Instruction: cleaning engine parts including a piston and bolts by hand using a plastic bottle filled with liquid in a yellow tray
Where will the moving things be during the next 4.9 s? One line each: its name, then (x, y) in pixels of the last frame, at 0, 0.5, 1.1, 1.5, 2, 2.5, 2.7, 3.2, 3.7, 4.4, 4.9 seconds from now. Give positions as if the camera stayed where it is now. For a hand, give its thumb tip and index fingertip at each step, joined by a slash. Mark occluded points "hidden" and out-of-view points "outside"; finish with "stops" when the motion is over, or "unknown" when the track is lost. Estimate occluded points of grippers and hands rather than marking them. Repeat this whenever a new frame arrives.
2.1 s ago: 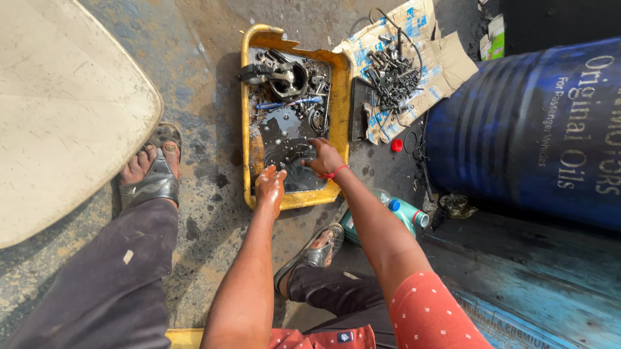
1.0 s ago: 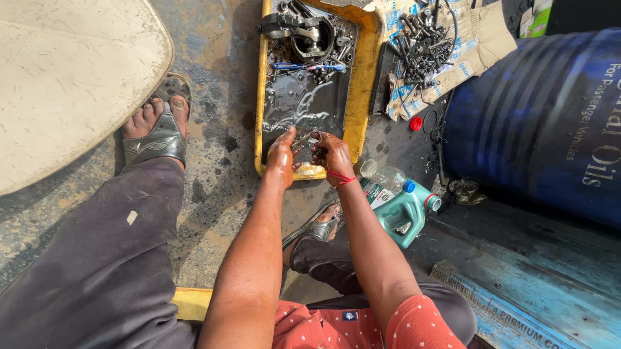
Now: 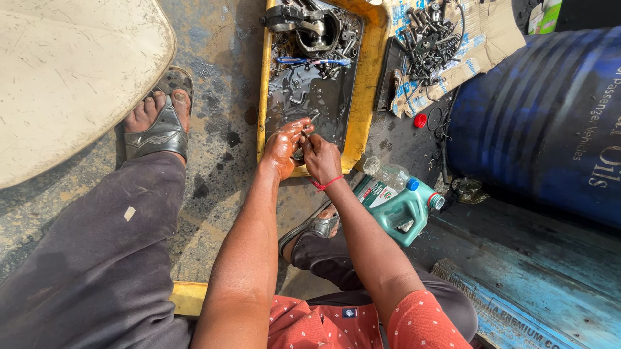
bunch of thin metal rings: (302, 145) (312, 146) (326, 148) (373, 171) (403, 186) (393, 188) (383, 183) (390, 169) (416, 163) (343, 114) (342, 118)
left hand: (296, 123)/(306, 120) (319, 124)/(324, 124) (325, 117)/(340, 126) (389, 133)/(398, 144) (421, 163)/(430, 161) (410, 140)/(402, 177) (390, 118)/(404, 152) (394, 109)/(391, 116) (421, 190)/(430, 156) (350, 139)/(338, 100) (326, 105)/(338, 117)
right hand: (301, 138)/(308, 146) (306, 152)/(304, 155) (319, 158)/(320, 154) (371, 161)/(371, 169) (397, 186)/(395, 191) (406, 183)/(406, 170) (404, 183)/(403, 174) (416, 170)/(421, 157) (424, 151)/(435, 144) (412, 161)/(414, 166) (395, 166)/(369, 170)

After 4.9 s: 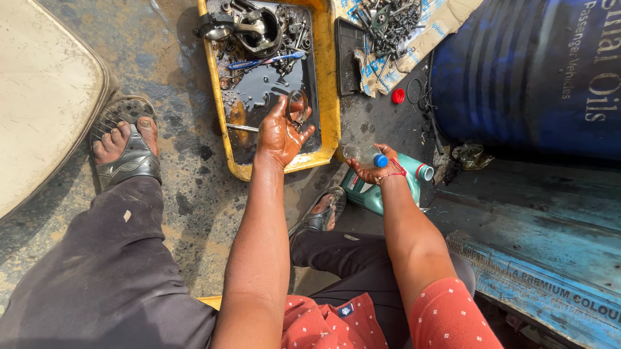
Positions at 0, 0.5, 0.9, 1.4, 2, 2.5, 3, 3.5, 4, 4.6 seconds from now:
clear plastic bottle with blue cap: (361, 157) (511, 105) (450, 110) (450, 103) (452, 105) (449, 105) (451, 104) (465, 107) (471, 104) (477, 106)
bunch of thin metal rings: (298, 108) (335, 109) (340, 114) (336, 105) (344, 121) (339, 120) (335, 112) (342, 130) (344, 135) (302, 109)
left hand: (279, 99)/(294, 108) (317, 100)/(330, 93) (334, 93)/(338, 94) (353, 111)/(331, 92) (347, 95)/(331, 100) (334, 102)/(349, 99) (321, 99)/(337, 91) (338, 109)/(350, 105) (336, 108)/(357, 113) (292, 94)/(296, 89)
right hand: (375, 144)/(353, 155) (518, 125)/(500, 95) (433, 113)/(442, 95) (408, 121)/(448, 83) (410, 121)/(451, 80) (404, 126)/(442, 84) (412, 122)/(447, 81) (425, 122)/(462, 84) (429, 119)/(463, 87) (506, 96)/(484, 91)

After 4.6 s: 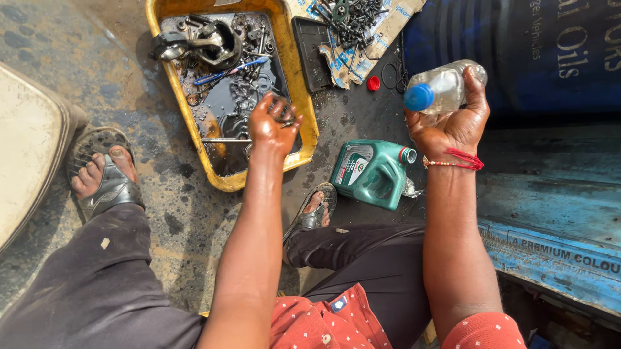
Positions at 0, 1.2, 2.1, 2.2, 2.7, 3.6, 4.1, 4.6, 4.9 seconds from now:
clear plastic bottle with blue cap: (444, 87) (401, 118) (346, 153) (343, 157) (343, 159) (425, 96) (431, 78) (437, 72) (437, 66)
metal rod and round gear: (227, 141) (227, 141) (227, 141) (230, 138) (239, 129) (257, 113) (291, 118) (303, 126) (306, 132)
left hand: (269, 98)/(273, 92) (250, 135)/(233, 133) (259, 152)/(257, 146) (257, 153)/(255, 146) (260, 155)/(258, 146) (250, 78)/(264, 85) (287, 72)/(301, 109) (313, 85)/(318, 118) (321, 94)/(325, 128)
right hand: (475, 72)/(453, 70) (424, 100)/(398, 102) (360, 141)/(345, 153) (355, 143)/(340, 154) (360, 149)/(339, 159) (463, 101)/(430, 78) (414, 84)/(418, 65) (398, 87)/(428, 57) (394, 87)/(430, 54)

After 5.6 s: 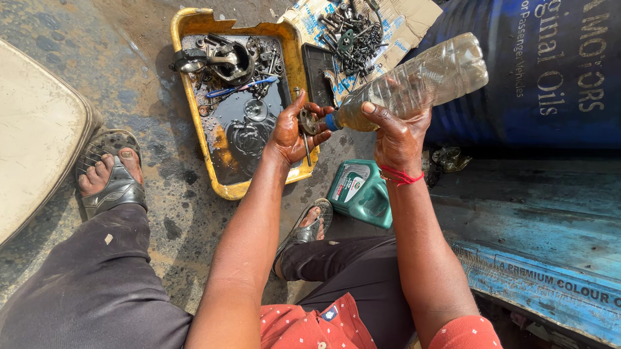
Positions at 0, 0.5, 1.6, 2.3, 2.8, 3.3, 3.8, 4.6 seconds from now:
clear plastic bottle with blue cap: (409, 85) (406, 87) (420, 101) (472, 105) (474, 114) (370, 154) (348, 161) hidden
piston with connecting rod: (216, 61) (216, 61) (216, 61) (216, 61) (216, 61) (216, 61) (216, 61) (200, 58)
metal rod and round gear: (307, 124) (304, 125) (284, 118) (302, 90) (341, 61) (379, 33) stops
left hand: (297, 91)/(315, 109) (290, 91)/(311, 105) (283, 99)/(279, 98) (324, 79)/(322, 77) (323, 87)/(319, 80) (257, 141)/(244, 137) (259, 149)/(251, 148) (264, 154)/(255, 152)
right hand: (368, 110)/(406, 74) (361, 115)/(397, 76) (441, 90)/(417, 87) (487, 104)/(449, 100) (483, 109)/(446, 105) (382, 144)/(363, 150) (373, 146)/(358, 160) (205, 82)/(198, 40)

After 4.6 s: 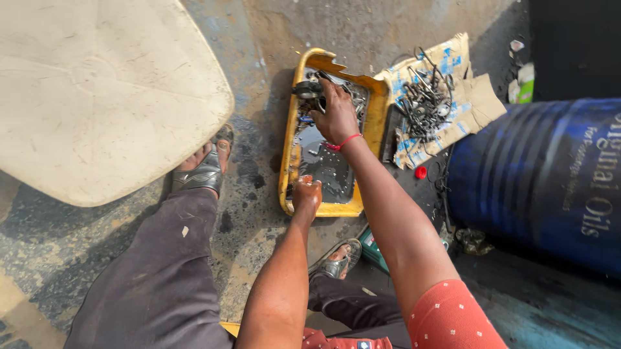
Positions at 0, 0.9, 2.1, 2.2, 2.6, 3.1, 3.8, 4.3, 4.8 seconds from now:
piston with connecting rod: (312, 92) (360, 48) (396, 58) stops
blue toothbrush: (328, 119) (328, 119) (328, 119) (328, 119) (328, 116) (322, 183) (349, 173) (375, 163) (378, 139)
bunch of oily bolts and small parts: (336, 109) (336, 109) (342, 93) (337, 91) (333, 98) (335, 148) (343, 166) (343, 175) (332, 173)
left hand: (320, 183)/(310, 178) (315, 179)/(304, 171) (322, 99)/(320, 65) (319, 97)/(321, 62) (315, 114)/(317, 89) (311, 114)/(321, 97) (319, 165)/(325, 158) (306, 200)/(306, 189) (300, 188)/(298, 186)
right hand: (312, 113)/(322, 80) (390, 41)/(398, 33) (365, 78)/(370, 72) (344, 96)/(347, 86) (325, 113)/(338, 87) (339, 159)/(349, 133) (335, 189)/(332, 161) (352, 178)/(348, 162) (318, 194)/(335, 178)

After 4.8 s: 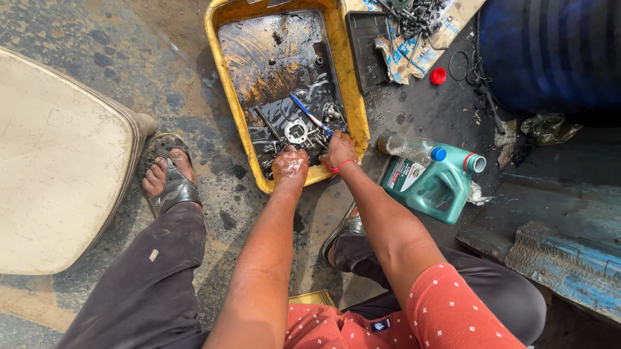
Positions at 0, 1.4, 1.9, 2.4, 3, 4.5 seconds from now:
clear plastic bottle with blue cap: (409, 148) (409, 148) (409, 148) (409, 148) (409, 148) (478, 129)
bunch of oily bolts and small parts: (303, 142) (289, 128) stops
small metal stem part: hidden (337, 108) (333, 116) (298, 107) (321, 129) (361, 132)
left hand: (296, 159)/(294, 157) (323, 139)/(323, 123) (327, 135)/(330, 138) (295, 114)/(303, 120) (307, 111)/(315, 109) (341, 106)/(349, 103)
right hand: (319, 158)/(334, 133) (334, 99)/(328, 107) (350, 87)/(344, 97) (387, 121)/(399, 110) (409, 135)/(406, 146) (418, 156)/(457, 120)

